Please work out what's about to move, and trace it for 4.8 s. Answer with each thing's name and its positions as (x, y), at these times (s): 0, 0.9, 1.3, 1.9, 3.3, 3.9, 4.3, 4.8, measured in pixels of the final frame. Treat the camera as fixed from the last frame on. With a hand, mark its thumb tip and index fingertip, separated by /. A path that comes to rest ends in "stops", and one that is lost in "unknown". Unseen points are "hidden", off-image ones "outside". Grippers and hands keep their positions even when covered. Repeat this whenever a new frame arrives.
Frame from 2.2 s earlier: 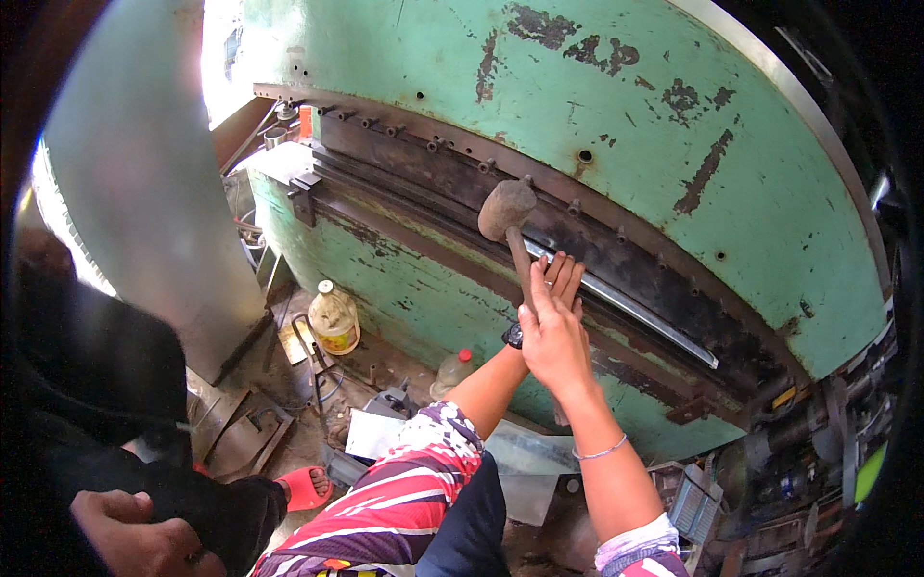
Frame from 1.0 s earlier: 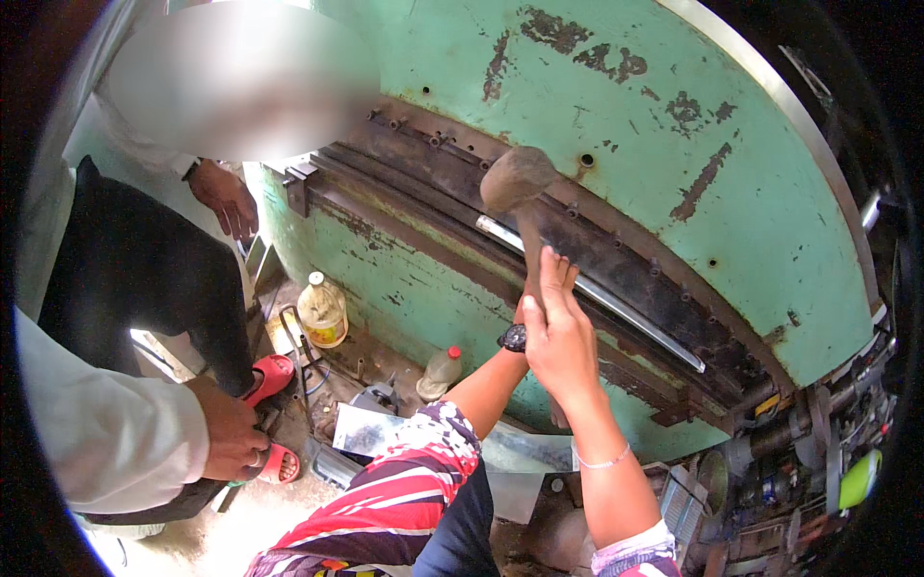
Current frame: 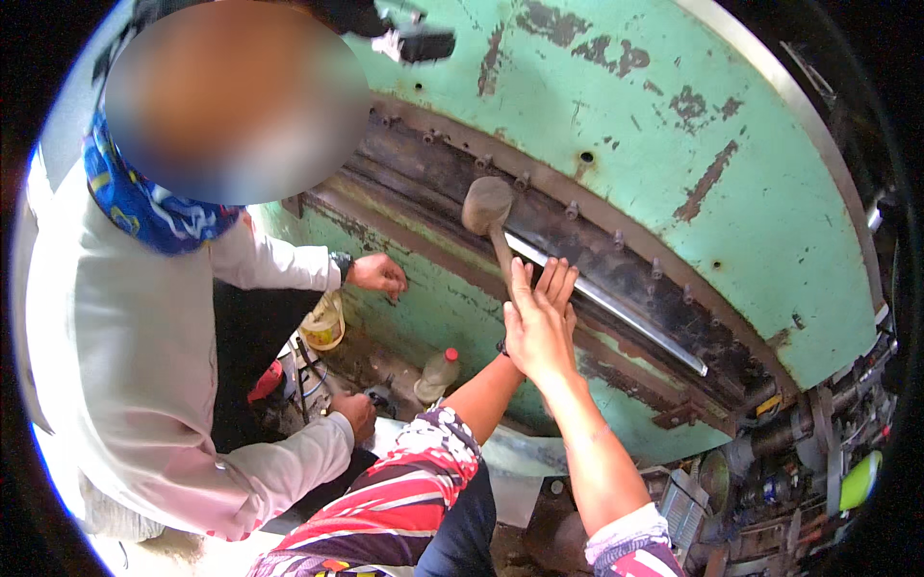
mallet with brown head: (501, 248) (739, 470) (547, 489) (540, 492) (602, 517) stops
long sheet-metal channel: (601, 297) (601, 297) (601, 297) (601, 297) (585, 292) (582, 289) (588, 292) (597, 307)
left hand: (559, 304)/(559, 264) (515, 374)/(523, 335) (503, 373)/(510, 343) (544, 379)/(549, 350) (588, 291)/(583, 297) (593, 292)/(573, 288) (589, 288)/(575, 285) (585, 286)/(575, 279)
right hand: (507, 297)/(516, 254) (697, 511)/(724, 478) (509, 494)/(523, 468) (498, 503)/(506, 484) (647, 517)/(682, 456) stops

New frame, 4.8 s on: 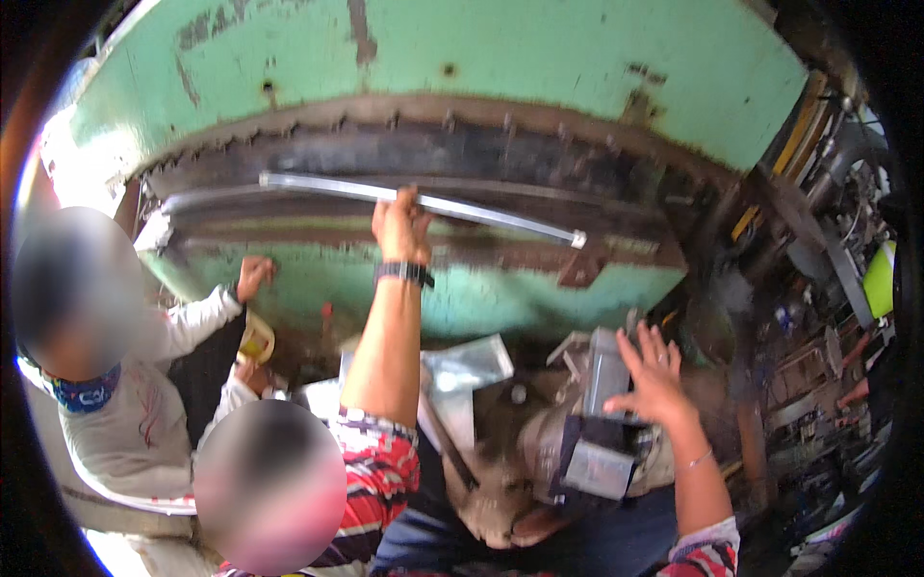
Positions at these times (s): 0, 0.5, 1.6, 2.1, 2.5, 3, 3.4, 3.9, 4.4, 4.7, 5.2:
long sheet-metal channel: (424, 202) (400, 280) (519, 376) (511, 390) (515, 387) (510, 389) (511, 381) (505, 383) (508, 391) (523, 397) (520, 397)
small folded sheet-metal piece: (598, 472) (598, 472) (598, 472) (610, 475) (613, 406) (570, 355) (558, 357) (540, 382) (574, 366) (562, 373) (544, 379)
left hand: (399, 188)/(397, 187) (434, 286)/(423, 280) (539, 394)/(538, 363) (530, 399)/(526, 358) (543, 396)/(525, 340) (545, 398)/(527, 338) (546, 389)/(532, 343) (538, 380)/(535, 361) (553, 418)/(520, 341) (561, 426)/(520, 348) (559, 423)/(521, 349)
right hand: (606, 412)/(622, 332) (526, 345)/(548, 255) (601, 486)/(642, 416) (624, 474)/(629, 455) (634, 386)/(633, 375) (627, 344)/(614, 326) (587, 386)/(595, 374) (557, 422)/(557, 383) (574, 392)/(589, 373) (552, 403)/(571, 388) (536, 406)/(554, 394)

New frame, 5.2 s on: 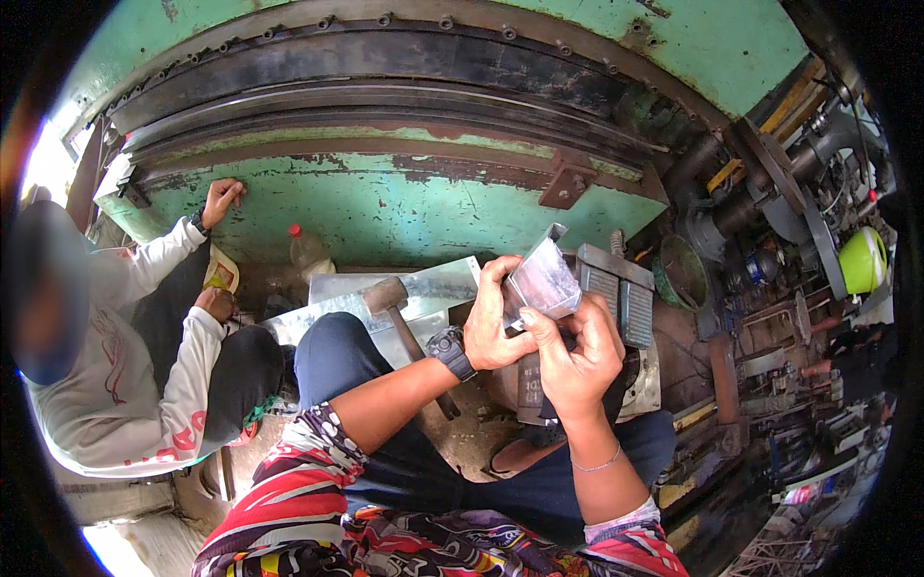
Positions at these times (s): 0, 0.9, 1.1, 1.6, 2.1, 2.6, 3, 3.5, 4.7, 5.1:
long sheet-metal channel: (513, 306) (514, 299) (514, 296) (515, 289) (542, 309) (551, 303) (526, 308) (512, 312) (515, 323) (518, 324)
small folded sheet-metal piece: (544, 280) (557, 267) (552, 266) (547, 267) (490, 273) (556, 261) (583, 296) (561, 282) (544, 287) (540, 286)
left hand: (550, 338)/(511, 258) (549, 334)/(511, 253) (548, 338)/(509, 253) (546, 329)/(513, 253) (545, 328)/(535, 270) (534, 323)/(529, 261) (543, 346)/(523, 273) (537, 323)/(505, 283) (518, 315)/(501, 288) (518, 312)/(506, 292)
right hand: (533, 312)/(553, 298) (535, 327)/(542, 228) (529, 325)/(539, 227) (526, 325)/(538, 230) (537, 284)/(533, 255) (569, 265)/(568, 246) (557, 290)/(569, 264) (563, 284)/(562, 276) (542, 303)/(550, 293) (540, 318)/(538, 303)

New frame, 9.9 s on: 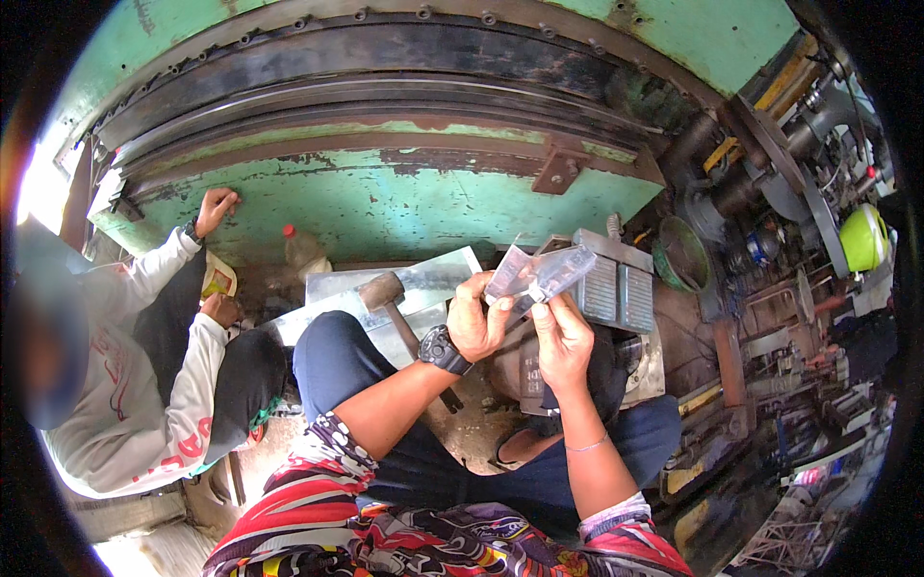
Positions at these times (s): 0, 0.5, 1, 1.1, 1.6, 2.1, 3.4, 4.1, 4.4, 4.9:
right hand: (537, 307)/(538, 284) (536, 305)/(535, 286) (535, 307)/(534, 286) (535, 307)/(534, 286) (535, 306)/(533, 287) (542, 308)/(536, 290) (534, 316)/(541, 285) (524, 316)/(538, 285) (526, 315)/(533, 293) (542, 306)/(564, 266)

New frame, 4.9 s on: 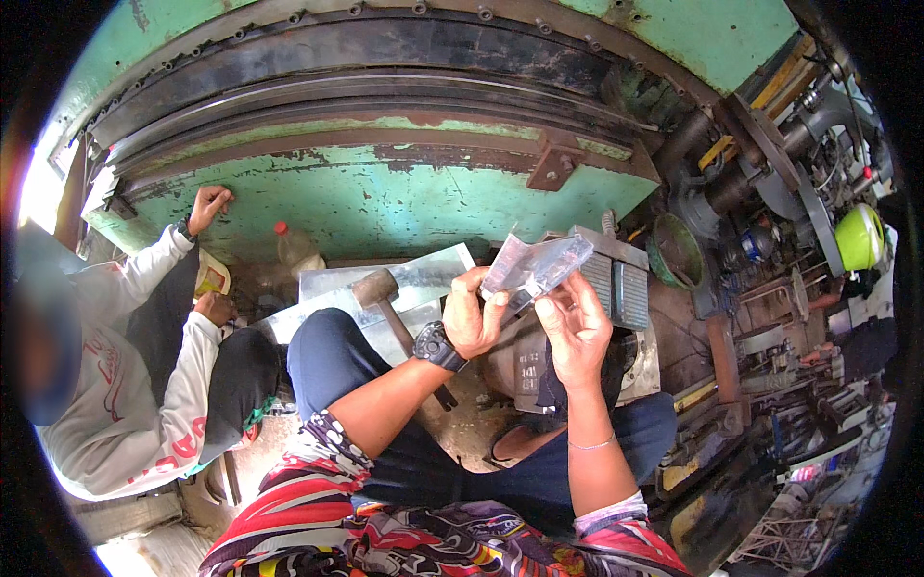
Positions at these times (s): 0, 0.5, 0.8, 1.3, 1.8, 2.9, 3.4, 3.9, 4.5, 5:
long sheet-metal channel: (515, 304) (523, 306) (523, 302) (522, 305) (460, 249) (438, 231) (481, 281) stops
small folded sheet-metal piece: (537, 265) (548, 274) (552, 273) (563, 270) (648, 276) (639, 323) (666, 370) (659, 389) stops
left hand: (507, 294)/(489, 269) (520, 301)/(495, 270) (533, 305)/(514, 262) (534, 306)/(535, 294) (457, 208)/(453, 211) (270, 162)/(278, 156) (346, 190)/(362, 188) (357, 180)/(372, 180) stops
right hand: (537, 303)/(560, 263) (540, 293)/(547, 275) (547, 290)/(554, 275) (559, 285)/(562, 272) (645, 287)/(648, 279) (665, 317)/(657, 308) (686, 363)/(682, 354) (681, 380)/(675, 376) stops

